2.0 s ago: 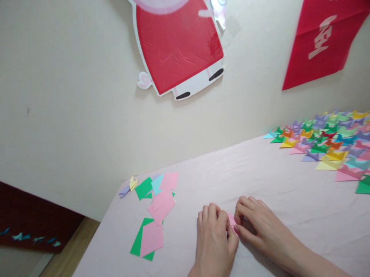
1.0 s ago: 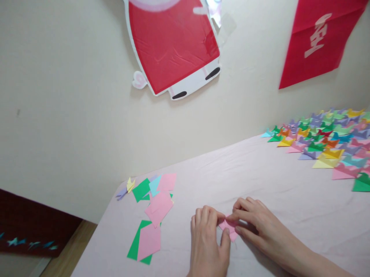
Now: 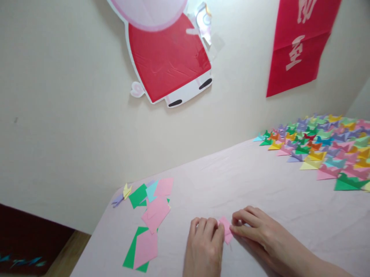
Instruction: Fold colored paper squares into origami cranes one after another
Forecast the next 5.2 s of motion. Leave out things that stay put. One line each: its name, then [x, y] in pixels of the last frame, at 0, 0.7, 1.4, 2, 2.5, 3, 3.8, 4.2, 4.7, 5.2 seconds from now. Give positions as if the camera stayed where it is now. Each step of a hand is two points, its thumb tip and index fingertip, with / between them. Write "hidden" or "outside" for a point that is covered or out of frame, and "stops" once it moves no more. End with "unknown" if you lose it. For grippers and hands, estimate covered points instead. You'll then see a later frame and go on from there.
left hand: [220, 231]/[225, 229] [218, 232]/[225, 236] [219, 232]/[224, 237] [217, 234]/[224, 233] [224, 250]/[223, 234] [224, 249]/[226, 234] [228, 243]/[226, 231] [228, 256]/[226, 235] [219, 240]/[217, 227] [211, 239]/[215, 219]
right hand: [238, 233]/[233, 242] [243, 236]/[230, 239] [230, 227]/[232, 233] [229, 229]/[232, 233] [231, 228]/[231, 234] [232, 227]/[233, 237] [239, 234]/[233, 238] [245, 233]/[239, 238] [232, 229]/[227, 231] [232, 224]/[232, 233]

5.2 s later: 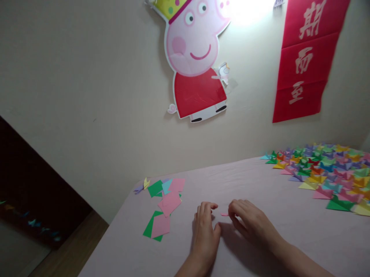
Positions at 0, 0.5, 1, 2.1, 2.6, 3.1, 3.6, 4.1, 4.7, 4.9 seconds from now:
partly folded pink origami paper: [226, 215] [230, 216] [228, 219] [226, 219] [228, 218] [228, 221] [230, 225] [231, 227] [228, 223] [228, 223]
left hand: [214, 226]/[218, 211] [222, 232]/[231, 221] [229, 239]/[230, 230] [227, 230]/[232, 226] [228, 232]/[232, 225] [228, 239]/[233, 227] [228, 234]/[233, 225] [232, 235]/[230, 229] [222, 223]/[225, 228] [222, 224]/[225, 228]
right hand: [231, 215]/[231, 222] [233, 214]/[233, 223] [232, 219]/[233, 225] [229, 215]/[232, 218] [234, 220]/[228, 214] [238, 215]/[229, 208] [235, 227]/[232, 227] [232, 219]/[233, 226] stops

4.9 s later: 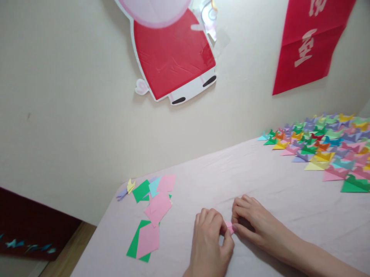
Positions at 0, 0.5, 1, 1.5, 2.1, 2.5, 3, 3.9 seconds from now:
partly folded pink origami paper: [229, 228] [230, 228] [228, 228] [228, 228] [228, 230] [228, 230] [228, 234] [215, 218]
left hand: [222, 230]/[226, 236] [222, 231]/[227, 234] [224, 233]/[227, 228] [223, 234]/[229, 228] [226, 233]/[229, 228] [224, 237]/[228, 228] [226, 249]/[230, 235] [214, 220]/[215, 221]
right hand: [232, 222]/[238, 231] [234, 222]/[235, 227] [233, 221]/[233, 227] [234, 225]/[233, 227] [240, 224]/[231, 226] [236, 228]/[232, 226] [236, 232]/[228, 232] [221, 217]/[227, 224]

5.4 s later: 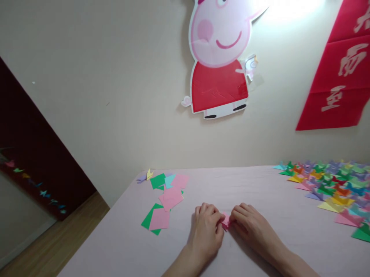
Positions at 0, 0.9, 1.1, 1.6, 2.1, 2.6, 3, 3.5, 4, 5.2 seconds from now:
left hand: [219, 224]/[226, 224] [226, 213]/[226, 218] [223, 212]/[223, 216] [221, 208]/[224, 215] [227, 211]/[226, 213] [225, 208]/[226, 214] [223, 214]/[226, 214] [225, 220]/[227, 214] [225, 222]/[227, 213] [221, 224]/[226, 213]
right hand: [233, 221]/[232, 227] [232, 213]/[232, 219] [230, 212]/[231, 217] stops

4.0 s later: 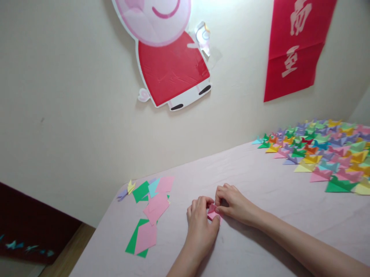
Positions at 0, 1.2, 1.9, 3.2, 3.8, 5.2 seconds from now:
right hand: [219, 208]/[219, 210] [217, 207]/[217, 209] [218, 207]/[218, 209] [217, 207]/[218, 212] [224, 214]/[218, 211] [225, 220]/[220, 211]

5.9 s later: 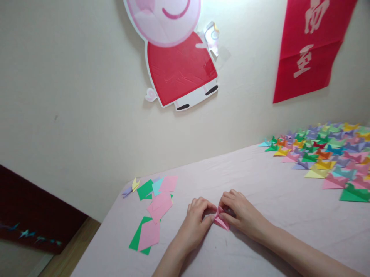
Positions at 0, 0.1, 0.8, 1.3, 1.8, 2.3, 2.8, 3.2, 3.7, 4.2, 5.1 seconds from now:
partly folded pink origami paper: [220, 219] [221, 220] [219, 223] [219, 214] [222, 220] [225, 221] [225, 219] [226, 218] [228, 217] [228, 220] [231, 221]
left hand: [214, 217]/[219, 216] [214, 216]/[218, 215] [211, 215]/[216, 217] [215, 219]/[215, 209] [214, 224]/[218, 216] [221, 230]/[222, 217] [228, 242]/[225, 219] [231, 243]/[228, 219] [234, 243]/[229, 218] [228, 243]/[225, 222] [235, 236]/[229, 220]
right hand: [221, 211]/[222, 216] [220, 213]/[221, 217] [220, 216]/[219, 221] [223, 210]/[221, 213] [226, 213]/[224, 218] [225, 215]/[226, 219] [228, 216]/[229, 226] [227, 211]/[230, 219] [234, 208]/[231, 202] [236, 206]/[224, 196] [235, 206]/[224, 198]

